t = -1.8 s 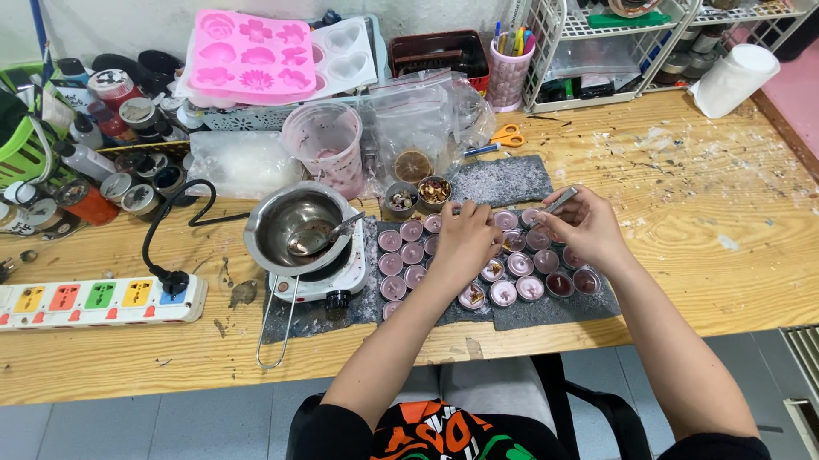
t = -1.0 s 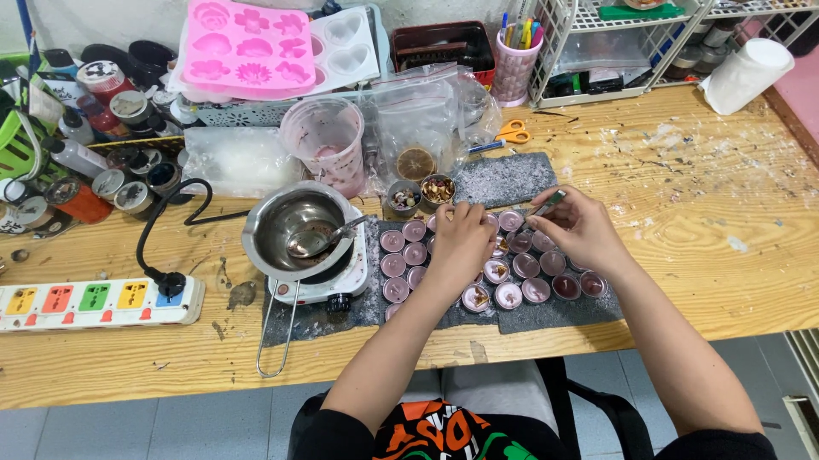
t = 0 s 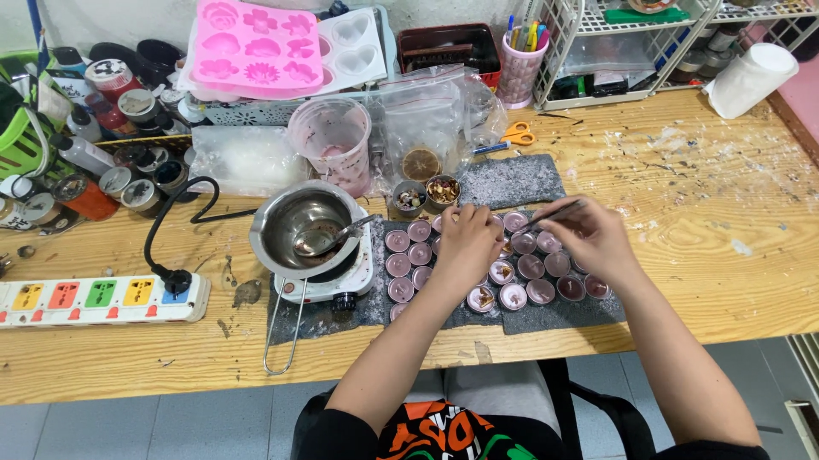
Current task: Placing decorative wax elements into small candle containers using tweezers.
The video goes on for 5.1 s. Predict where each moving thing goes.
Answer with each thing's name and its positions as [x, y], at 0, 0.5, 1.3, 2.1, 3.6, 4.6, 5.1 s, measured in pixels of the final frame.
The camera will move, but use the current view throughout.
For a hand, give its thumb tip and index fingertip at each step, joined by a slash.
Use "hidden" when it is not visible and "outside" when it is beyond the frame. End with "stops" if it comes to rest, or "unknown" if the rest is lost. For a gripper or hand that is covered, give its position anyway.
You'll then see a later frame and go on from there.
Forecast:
metal tweezers: [546, 217] [513, 174] [459, 188] [487, 170] [528, 210] [488, 237] [487, 241]
left hand: [498, 247]/[494, 241] [448, 233]/[429, 216] [449, 231]/[431, 220] [450, 226]/[435, 213] [457, 252]/[455, 237] [436, 250]/[434, 243] [438, 250]/[436, 243]
right hand: [543, 230]/[543, 215] [519, 172]/[518, 170] [449, 191]/[453, 178] [481, 171]/[492, 163] [518, 210]/[531, 202] [478, 241]/[485, 234] [478, 246]/[484, 237]

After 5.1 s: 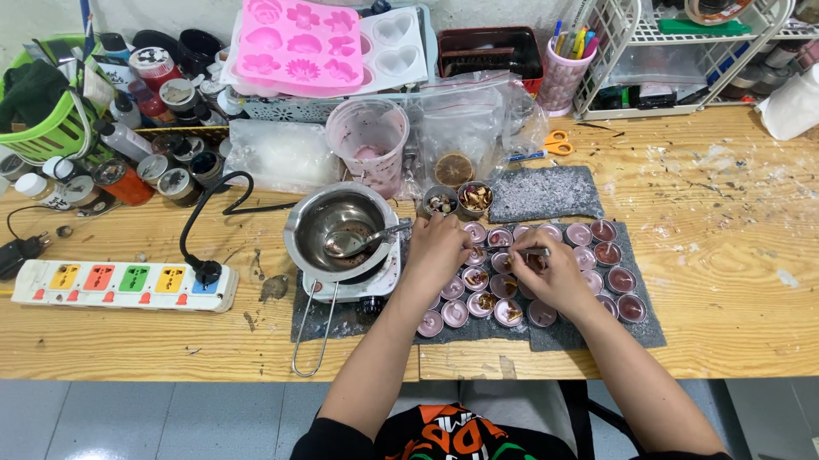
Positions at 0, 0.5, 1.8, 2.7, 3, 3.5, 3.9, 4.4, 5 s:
metal tweezers: [521, 252] [547, 234] [554, 205] [581, 220] [569, 221] [570, 224] [543, 202] [516, 188] [523, 210]
left hand: [467, 257]/[466, 249] [469, 256]/[467, 249] [467, 240]/[472, 223] [509, 246]/[514, 230] [508, 251]/[513, 229] [500, 247]/[506, 226] [460, 220]/[456, 199] [464, 228]/[464, 213] [475, 233]/[471, 225]
right hand: [511, 256]/[519, 248] [530, 237]/[537, 231] [553, 205]/[566, 200] [582, 219]/[593, 213] [563, 226]/[573, 222] [563, 229]/[573, 225] [544, 204]/[554, 198] [509, 193]/[519, 185] [519, 211]/[529, 205]

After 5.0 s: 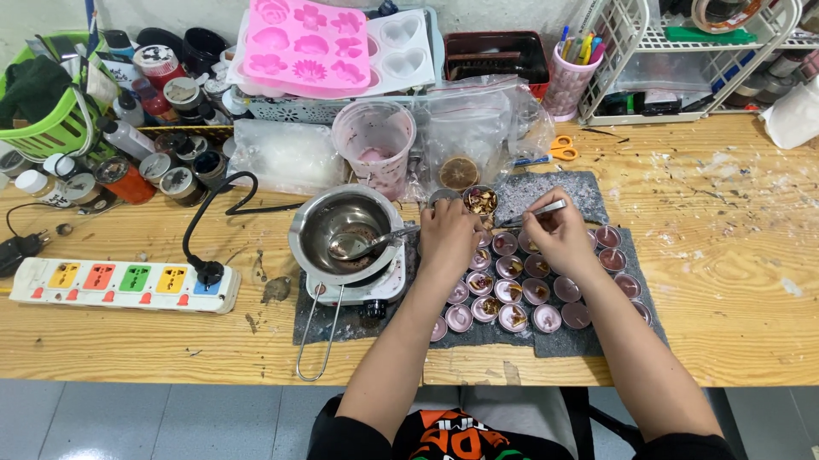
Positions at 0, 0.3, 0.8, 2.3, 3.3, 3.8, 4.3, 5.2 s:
metal tweezers: [530, 215] [520, 220] [524, 220] [526, 199] [517, 221] [515, 223] [505, 230] [517, 195]
right hand: [525, 216]/[536, 210] [514, 222]/[523, 215] [520, 224]/[529, 215] [522, 207]/[530, 199] [512, 226]/[522, 219] [508, 225]/[519, 219] [501, 235]/[509, 228] [511, 203]/[521, 195]

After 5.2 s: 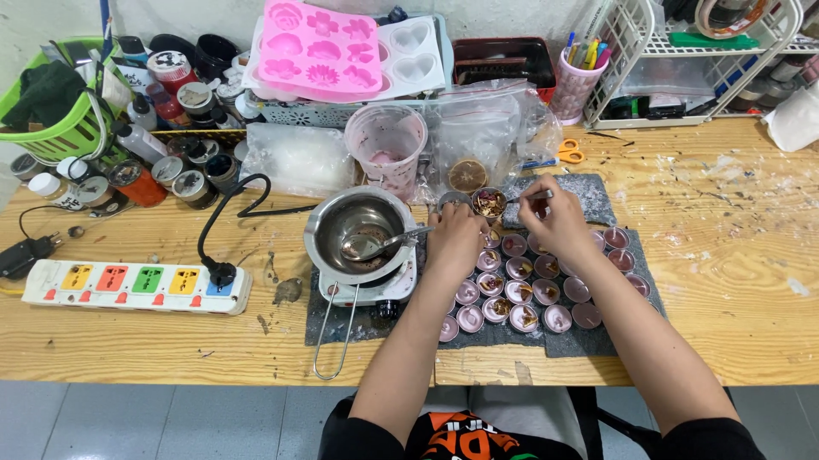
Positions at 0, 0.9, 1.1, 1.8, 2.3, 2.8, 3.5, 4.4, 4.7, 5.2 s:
metal tweezers: [525, 198] [620, 216] [618, 219] [615, 228] [621, 225] [622, 226] [619, 227] [563, 205] [524, 211] [579, 205]
left hand: [482, 240]/[484, 235] [529, 258]/[533, 231] [542, 263]/[552, 232] [559, 266]/[564, 233] [560, 266]/[562, 235] [563, 266]/[565, 236] [565, 267]/[566, 236] [484, 229]/[477, 208] [487, 230]/[480, 209] [497, 234]/[488, 213]
right hand: [519, 206]/[528, 198] [618, 219]/[629, 213] [615, 222]/[624, 216] [609, 232]/[618, 225] [617, 227]/[626, 222] [616, 229]/[626, 222] [613, 231]/[622, 224] [564, 211]/[574, 202] [520, 219]/[520, 204] [577, 212]/[588, 204]

